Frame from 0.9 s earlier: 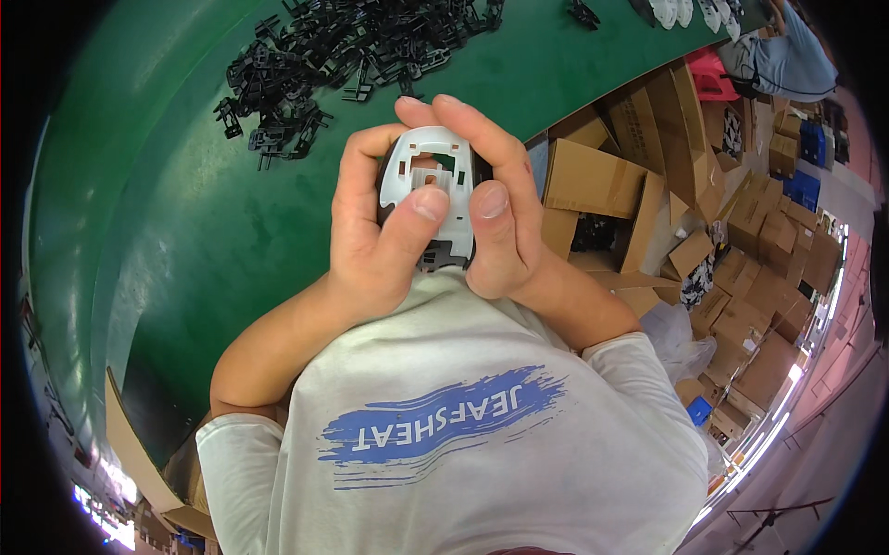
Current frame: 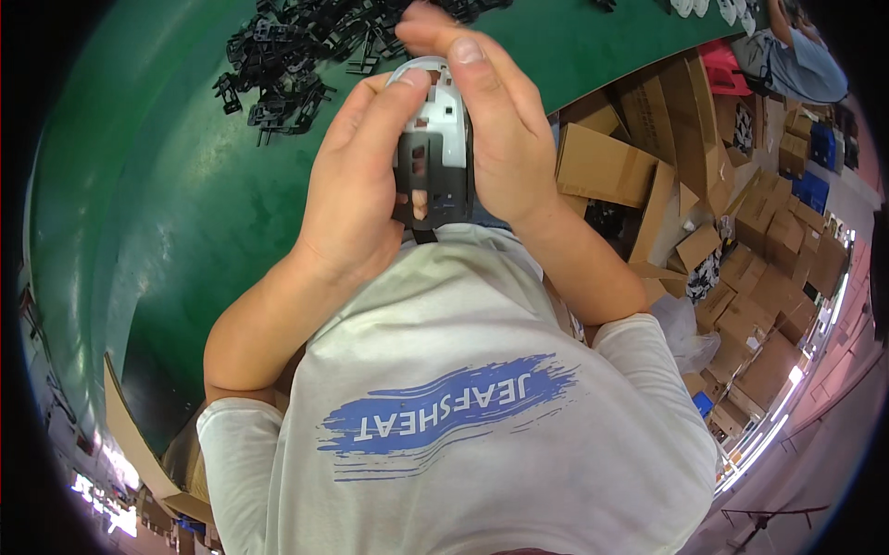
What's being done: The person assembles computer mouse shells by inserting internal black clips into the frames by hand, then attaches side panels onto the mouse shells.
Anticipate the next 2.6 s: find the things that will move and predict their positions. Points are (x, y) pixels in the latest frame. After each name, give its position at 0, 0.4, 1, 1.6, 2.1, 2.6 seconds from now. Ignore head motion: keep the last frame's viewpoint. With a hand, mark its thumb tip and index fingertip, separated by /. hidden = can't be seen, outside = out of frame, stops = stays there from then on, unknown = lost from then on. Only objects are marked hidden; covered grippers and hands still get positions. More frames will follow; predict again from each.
white and black mouse shell: (433, 146) (433, 152) (463, 171) (425, 184) (484, 144) (438, 146)
left hand: (408, 78)/(428, 93) (398, 89)/(430, 95) (426, 104)/(469, 110) (377, 87)/(456, 89) (426, 105)/(469, 72) (454, 159)/(432, 104)
right hand: (469, 42)/(409, 45) (464, 48)/(400, 33) (525, 20)/(426, 19) (452, 74)/(388, 54) (520, 56)/(466, 52) (469, 111)/(441, 83)

